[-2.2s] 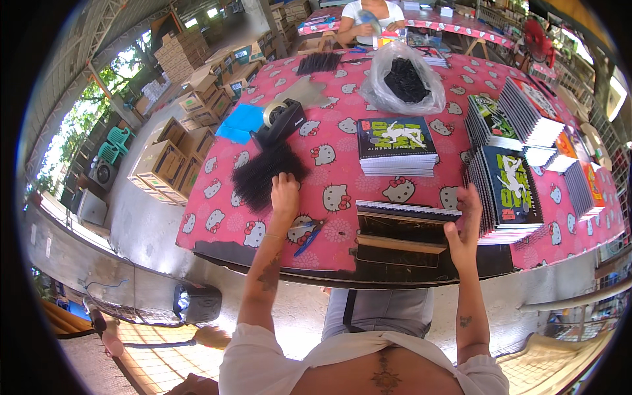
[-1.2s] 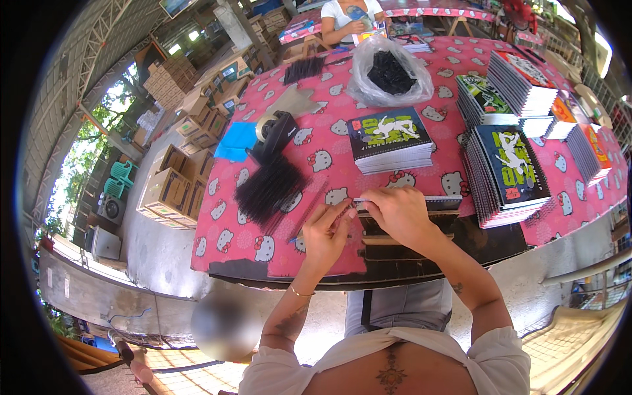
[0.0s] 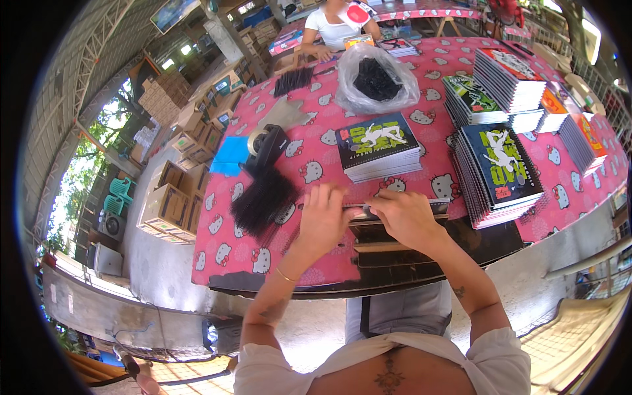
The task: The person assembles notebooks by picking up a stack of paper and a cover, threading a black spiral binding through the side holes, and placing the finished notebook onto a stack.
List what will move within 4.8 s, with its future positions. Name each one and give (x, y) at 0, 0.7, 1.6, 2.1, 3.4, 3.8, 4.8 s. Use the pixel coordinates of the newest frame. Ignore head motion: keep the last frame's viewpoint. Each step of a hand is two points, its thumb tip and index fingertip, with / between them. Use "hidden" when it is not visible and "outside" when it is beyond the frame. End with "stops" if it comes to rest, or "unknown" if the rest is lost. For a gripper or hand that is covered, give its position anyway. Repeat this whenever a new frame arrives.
dark blue badminton notebook: (399, 208) (398, 210) (408, 212) (380, 216) (378, 214) (380, 217) (501, 159)
black spiral binding coil: (331, 209) (351, 207) (391, 209) (373, 211) (377, 210) (380, 212) (477, 166)
left hand: (360, 216)/(353, 196) (384, 241)/(364, 204) (404, 244)/(388, 204) (404, 268)/(401, 233) (412, 216)/(411, 208) (410, 219)/(409, 212) (429, 162)/(443, 145)
right hand: (377, 212)/(371, 204) (407, 212)/(396, 202) (427, 222)/(434, 189) (405, 219)/(407, 208) (429, 213)/(426, 204) (414, 215)/(427, 209) (546, 204)/(560, 180)

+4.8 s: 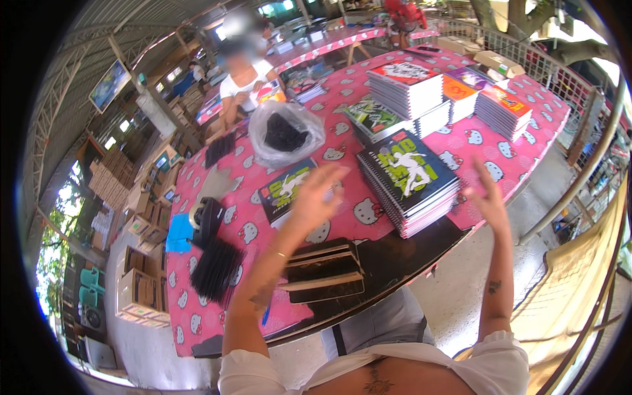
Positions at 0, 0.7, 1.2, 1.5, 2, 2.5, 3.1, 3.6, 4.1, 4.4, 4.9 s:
dark blue badminton notebook: (290, 189) (324, 236) (313, 254) (323, 249) (325, 246) (325, 245) (324, 246) (325, 247) (325, 246) (319, 253) (322, 252)
black spiral binding coil: hidden hidden hidden (241, 272) (254, 283) (253, 280) (255, 275) (258, 274) (267, 263) (282, 258) (285, 255)
left hand: (336, 197)/(342, 177) (287, 232)/(289, 225) (267, 269)/(261, 254) (256, 262)/(248, 254) (274, 271)/(270, 264) (271, 268)/(267, 260) (282, 263)/(276, 253) (286, 265)/(279, 258) (319, 279)/(286, 257) (318, 267)/(283, 243) (333, 280)/(307, 254)
right hand: (466, 187)/(474, 158) (351, 248)/(351, 231) (332, 260)/(338, 224) (340, 252)/(349, 213) (289, 259)/(289, 256) (290, 255)/(290, 254) (288, 260)/(288, 256) (297, 259)/(288, 255) (304, 254)/(296, 249) (330, 252)/(319, 242) (326, 248)/(319, 241)

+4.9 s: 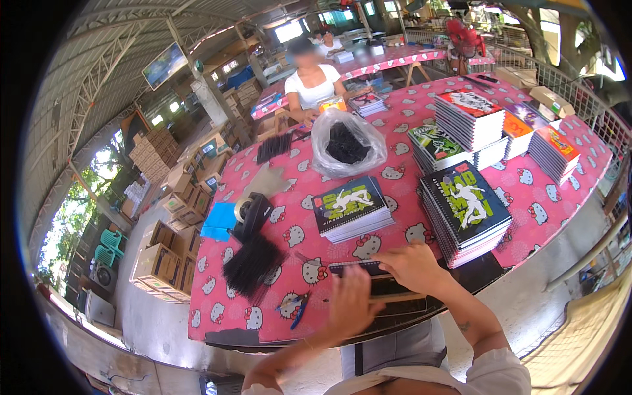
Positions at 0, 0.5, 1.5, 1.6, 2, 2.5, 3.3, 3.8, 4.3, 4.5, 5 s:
dark blue badminton notebook: (375, 267) (375, 272) (363, 263) (361, 264) (361, 265) (362, 265) (472, 189) (470, 200) stops
dark blue badminton notebook: (350, 202) (350, 202) (350, 202) (350, 202) (350, 202) (350, 202) (350, 202) (350, 202) (350, 202) (351, 203) (391, 249)
black spiral binding coil: (339, 263) (356, 273) (351, 259) (350, 260) (354, 259) (359, 262) (500, 171) (498, 189) (494, 186) stops
left hand: (379, 295)/(361, 266) (391, 311)/(377, 280) (401, 285)/(378, 247) (401, 290)/(380, 255) (405, 282)/(387, 245) (395, 263)/(392, 257) (461, 149)/(461, 128) (453, 156)/(439, 166) (367, 210)/(364, 205) (342, 224)/(345, 218) (375, 241)/(385, 232)
right hand: (382, 263)/(376, 255) (399, 265)/(398, 240) (392, 268)/(390, 263) (391, 269)/(388, 263) (392, 271)/(390, 265) (409, 258)/(406, 251) (495, 179)/(489, 154) (460, 225)/(470, 209) (448, 241)/(455, 224) (394, 269)/(395, 247) (413, 263)/(418, 244)

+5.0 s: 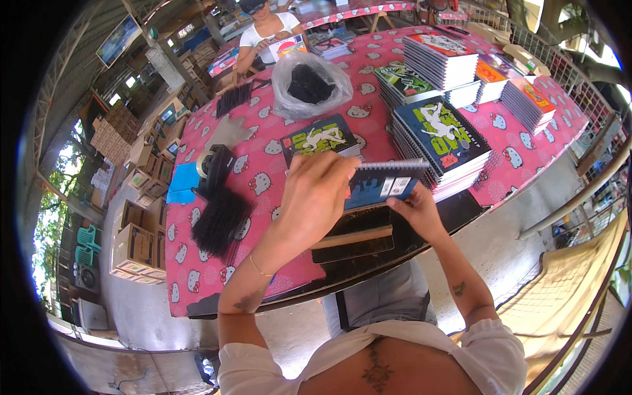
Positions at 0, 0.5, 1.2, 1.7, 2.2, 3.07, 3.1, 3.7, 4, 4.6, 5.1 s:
dark blue badminton notebook: (361, 186) (343, 207) (348, 201) (348, 201) (348, 203) (333, 207) (333, 207) (333, 207) (333, 207) (342, 206) (348, 206)
black spiral binding coil: hidden hidden (270, 243) (269, 239) (272, 240) (331, 212) (331, 213) (337, 221) (375, 182) (296, 179) (274, 237)
blue-handled pliers: (271, 261) (271, 261) (271, 261) hidden hidden (271, 249) (284, 252) (324, 249) (293, 249) (254, 257) (254, 257)
left hand: (345, 175)/(355, 163) (306, 230)/(298, 213) (293, 229)/(291, 216) (294, 222)/(290, 213) (296, 221)/(292, 215) (263, 241)/(271, 227) (272, 243)/(282, 229) (316, 233)/(334, 240) (301, 249)/(297, 240) (301, 195)/(276, 161) (300, 227)/(295, 218)
right hand: (386, 201)/(390, 181) (371, 212)/(378, 185) (313, 213)/(313, 210) (310, 211)/(311, 208) (311, 210)/(311, 208) (332, 195)/(317, 187) (331, 196)/(316, 188) (328, 207)/(316, 205) (337, 172)/(330, 164) (293, 148)/(275, 135) (312, 214)/(310, 209)

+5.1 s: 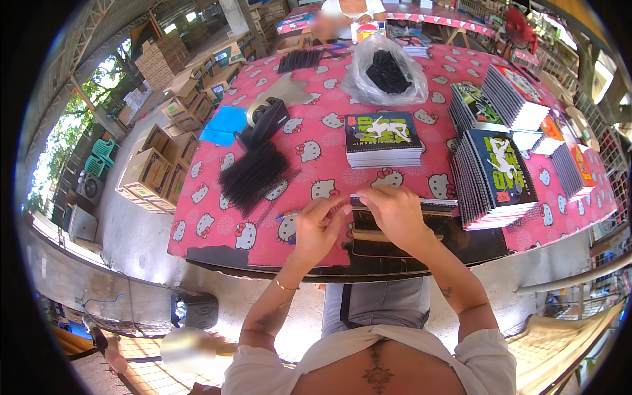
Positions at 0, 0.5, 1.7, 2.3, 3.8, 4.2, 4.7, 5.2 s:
black spiral binding coil: (318, 210) (317, 205) (324, 203) (345, 190) (375, 195) (381, 196) (384, 195) (387, 205)
left hand: (347, 209)/(346, 199) (342, 196)/(338, 195) (355, 201)/(354, 190) (376, 215)/(359, 179) (402, 229)/(384, 189) (403, 225)/(386, 184) (409, 229)/(399, 184) (413, 236)/(408, 200)
right hand: (364, 201)/(364, 195) (365, 201)/(366, 197) (374, 199)/(372, 191) (388, 195)/(384, 191) (416, 205)/(408, 193) (410, 207)/(404, 195) (413, 215)/(410, 186) (421, 218)/(424, 211)

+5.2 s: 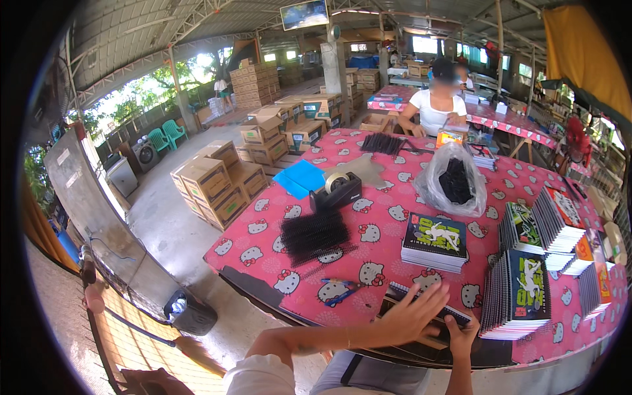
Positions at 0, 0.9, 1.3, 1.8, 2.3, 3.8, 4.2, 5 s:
dark blue badminton notebook: (430, 306) (417, 305) (423, 299) (421, 298) (423, 299) (424, 301) (433, 299) (531, 288)
black spiral binding coil: (423, 299) (414, 298) (423, 293) (423, 293) (425, 295) (424, 298) (433, 292) (509, 285)
left hand: (435, 331)/(441, 300) (445, 340)/(454, 299) (449, 335)/(452, 293) (447, 325)/(454, 298) (448, 314)/(451, 306) (448, 317)/(442, 310) (437, 294)/(443, 287) (499, 297)/(517, 297)
right hand: (446, 317)/(451, 312) (443, 324)/(446, 310) (442, 320)/(445, 307) (443, 319)/(446, 308) (460, 316)/(459, 309) (455, 320)/(457, 316) (469, 317)/(481, 307) (532, 325)/(551, 307)

